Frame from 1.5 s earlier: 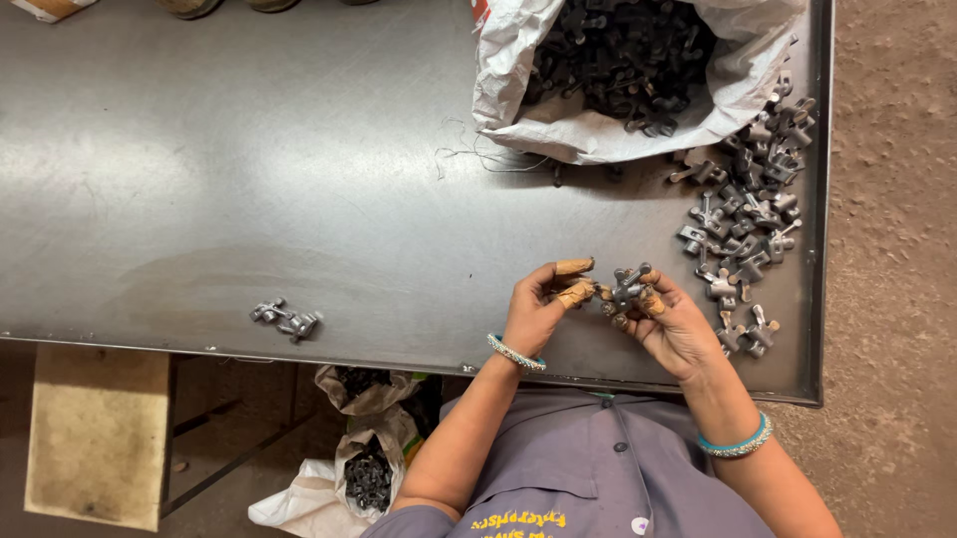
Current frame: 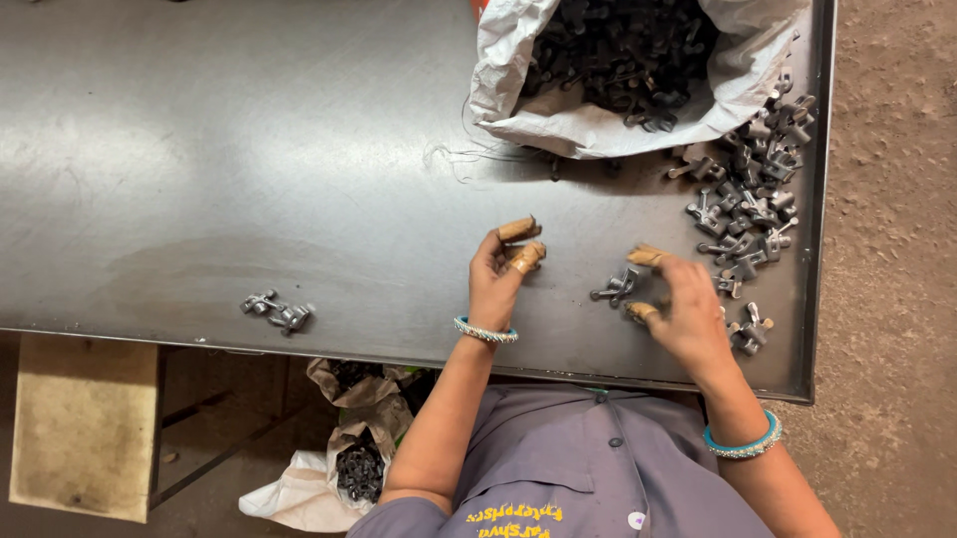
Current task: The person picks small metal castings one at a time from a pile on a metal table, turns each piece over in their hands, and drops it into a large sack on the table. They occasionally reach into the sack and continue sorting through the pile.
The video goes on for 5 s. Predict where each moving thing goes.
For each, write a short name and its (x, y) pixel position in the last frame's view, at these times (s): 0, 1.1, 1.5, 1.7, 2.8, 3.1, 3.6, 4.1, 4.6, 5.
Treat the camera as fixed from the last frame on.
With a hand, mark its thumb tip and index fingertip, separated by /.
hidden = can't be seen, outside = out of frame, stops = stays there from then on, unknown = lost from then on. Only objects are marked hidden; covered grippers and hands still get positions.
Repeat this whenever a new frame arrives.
large white woven sack of castings: (628, 63) (628, 63) (628, 63) (628, 63) (610, 10) outside outside outside outside outside
pile of small metal castings: (751, 202) (751, 202) (751, 202) (751, 202) (725, 191) (643, 204) (615, 170) (576, 253) (567, 268) (557, 270)
small grey metal casting: (616, 288) (698, 294) (657, 286) (646, 286) hidden hidden hidden hidden hidden hidden
left hand: (534, 248)/(529, 224) (558, 189)/(550, 153) (565, 269)/(561, 238) (552, 273)/(550, 244) (606, 126)/(613, 115) (602, 73)/(605, 65) outside outside outside outside
right hand: (639, 307)/(651, 259) (709, 306)/(714, 269) (673, 293)/(674, 270) (670, 287)/(660, 274) (678, 215)/(765, 165) (590, 249)/(640, 184) (664, 81)/(711, 31) (565, 190)/(586, 147) (526, 164)/(529, 113) (515, 95)/(532, 58)

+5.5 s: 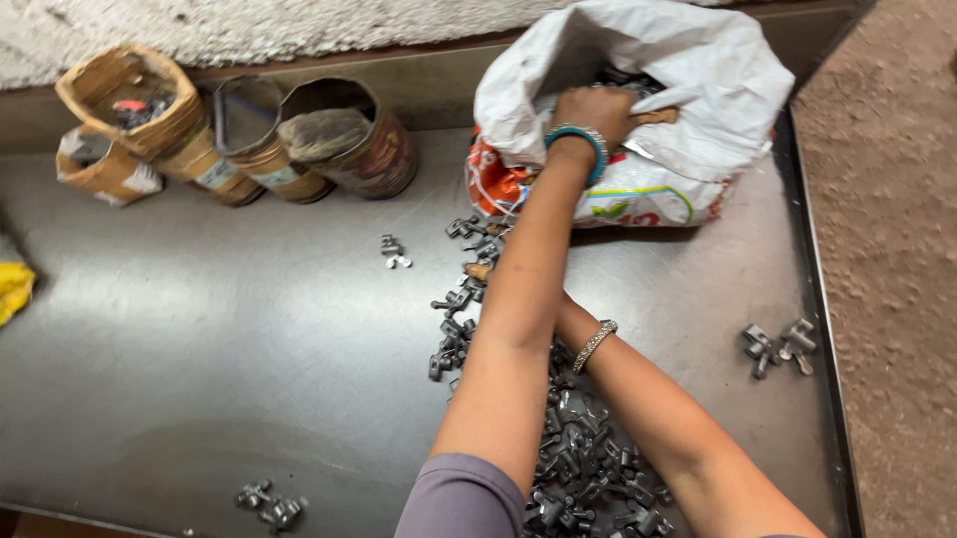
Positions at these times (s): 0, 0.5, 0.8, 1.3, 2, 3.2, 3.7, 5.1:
large white woven sack of castings: (628, 120) (623, 142) (611, 221) (581, 310) stops
pile of small metal castings: (568, 426) (566, 398) (564, 434) (586, 428) (572, 411) (560, 433) (557, 427) (542, 405)
small grey metal casting: (393, 250) (393, 250) (393, 250) (393, 250) (393, 250) (419, 328) hidden hidden
pair of metal castings: (778, 347) (778, 347) (778, 347) (774, 323) hidden hidden hidden hidden
left hand: (651, 108)/(630, 107) (635, 113)/(630, 124) (646, 258)/(640, 260) (475, 204)/(463, 165) (543, 315)/(531, 268) (433, 300)/(434, 285) outside/(505, 458) (584, 489)/(586, 464)
right hand: (479, 265)/(491, 215) (491, 312)/(481, 270) (621, 456)/(613, 417) (734, 320)/(783, 279) (578, 329)/(593, 311) outside/(641, 498) outside/(601, 530) (682, 474)/(671, 452)

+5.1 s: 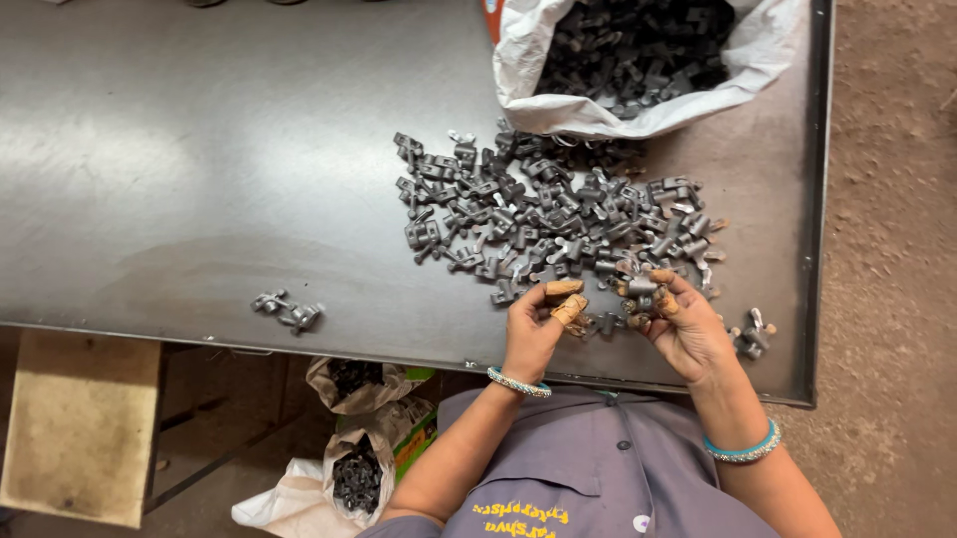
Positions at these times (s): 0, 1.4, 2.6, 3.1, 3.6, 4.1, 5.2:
handful of metal castings: (640, 288) (617, 319) (570, 326) (579, 329) (607, 321) (540, 316) (595, 339)
left hand: (576, 303)/(578, 285) (566, 290)/(597, 298) (541, 282)/(571, 305) (555, 285)/(585, 310) (578, 282)/(616, 293) (513, 271)/(549, 282) (591, 315)/(607, 315)
right hand: (661, 292)/(652, 278) (646, 311)/(633, 301) (635, 286)/(624, 254) (680, 287)/(683, 272) (664, 298)/(651, 289) (636, 332)/(664, 309) (628, 335)/(633, 320)

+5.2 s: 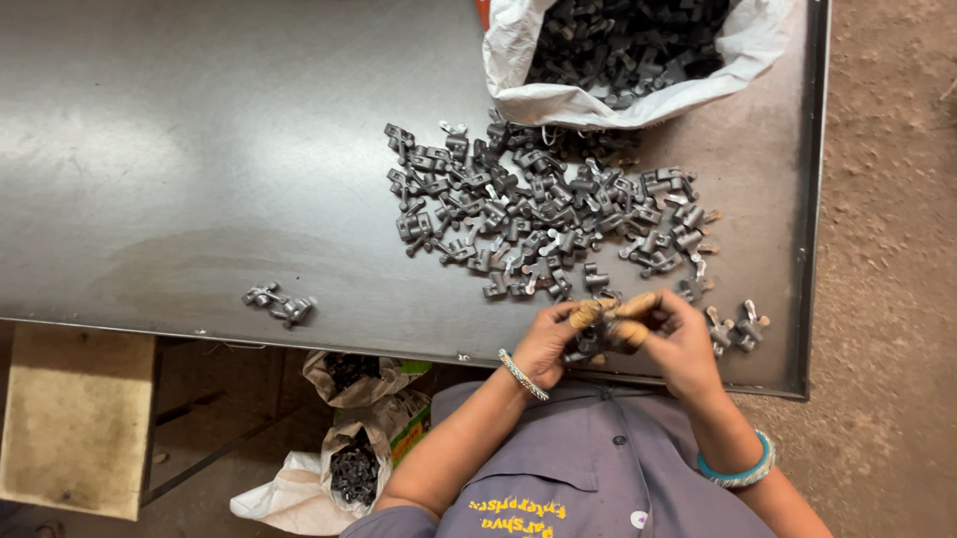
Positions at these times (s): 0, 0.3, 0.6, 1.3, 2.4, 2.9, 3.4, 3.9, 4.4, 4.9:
handful of metal castings: (589, 332) (598, 282) outside hidden hidden hidden hidden hidden hidden hidden
handful of metal castings: hidden hidden hidden (550, 296) (518, 305) (491, 301) (533, 306) (539, 315) (545, 330) (558, 332)
left hand: (586, 308)/(602, 308) (583, 236)/(609, 249) (579, 27)/(598, 5) (550, 303)/(551, 286) (535, 294)/(544, 290) (501, 301)/(505, 280) (556, 293)/(560, 297) (548, 297)/(563, 294) (563, 328)/(576, 321) (572, 330)/(586, 323)
right hand: (623, 327)/(628, 313) (644, 275)/(648, 264) (583, 309)/(593, 261) (604, 313)/(632, 282) (576, 263)/(589, 229) (606, 281)/(611, 264) (667, 290)/(658, 280) (607, 308)/(615, 284) (605, 314)/(613, 285) (641, 320)/(652, 306)

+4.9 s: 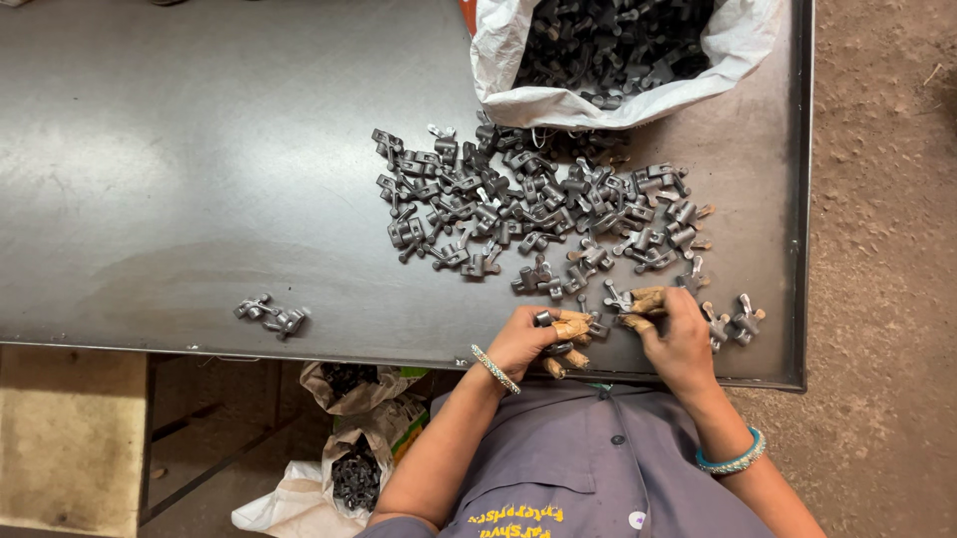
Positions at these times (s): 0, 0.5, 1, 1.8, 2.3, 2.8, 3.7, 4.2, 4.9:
handful of metal castings: (555, 332) (567, 320) (531, 311) (516, 293) (551, 312) (593, 162) hidden hidden hidden
left hand: (569, 329)/(583, 322) (555, 274)/(598, 293) (516, 272)/(555, 281) (485, 262)/(522, 257) (548, 292)/(565, 277) (580, 134)/(592, 138) (575, 295)/(574, 270) (544, 314)/(523, 283) (498, 293)/(462, 248)
right hand: (637, 316)/(648, 302) (619, 280)/(621, 258) (619, 278)/(625, 255) (603, 326)/(611, 296) (639, 304)/(627, 293) (609, 296)/(610, 270) (630, 284)/(632, 263) (595, 283)/(590, 270) (579, 288)/(583, 270)

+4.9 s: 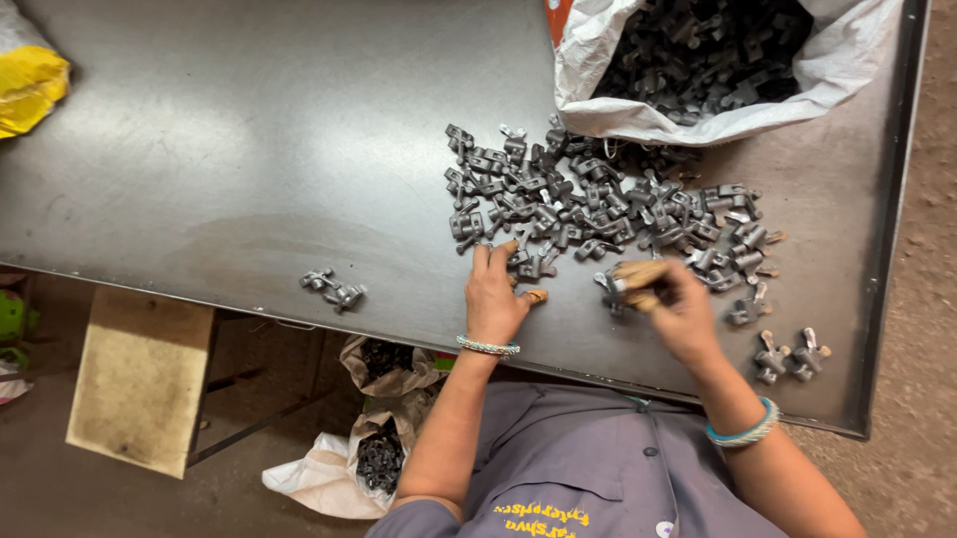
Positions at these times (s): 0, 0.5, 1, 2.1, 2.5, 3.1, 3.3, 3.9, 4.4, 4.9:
small grey metal casting: (615, 290) (665, 292) (640, 310) hidden hidden hidden hidden hidden hidden hidden
small grey metal casting: hidden hidden hidden (684, 311) (673, 268) hidden hidden hidden hidden hidden
small grey metal casting: hidden hidden hidden hidden hidden (662, 293) (668, 302) (680, 236) hidden hidden
small grey metal casting: hidden hidden hidden hidden hidden hidden hidden (624, 282) (645, 290) (680, 298)
left hand: (544, 297)/(514, 248) (615, 314)/(606, 275) (610, 319)/(618, 309) (615, 323)/(592, 291) (606, 324)/(585, 281) (615, 323)/(609, 289) (630, 312)/(635, 275) (563, 289)/(546, 254) (561, 292)/(560, 230) (616, 338)/(599, 292)
right hand: (627, 301)/(635, 284) (695, 300)/(697, 271) (653, 314)/(654, 304) (713, 315)/(694, 283) (676, 266)/(689, 245) (669, 312)/(681, 279) (692, 312)/(695, 285) (694, 264)/(693, 244) (636, 305)/(643, 275) (697, 297)/(693, 296)

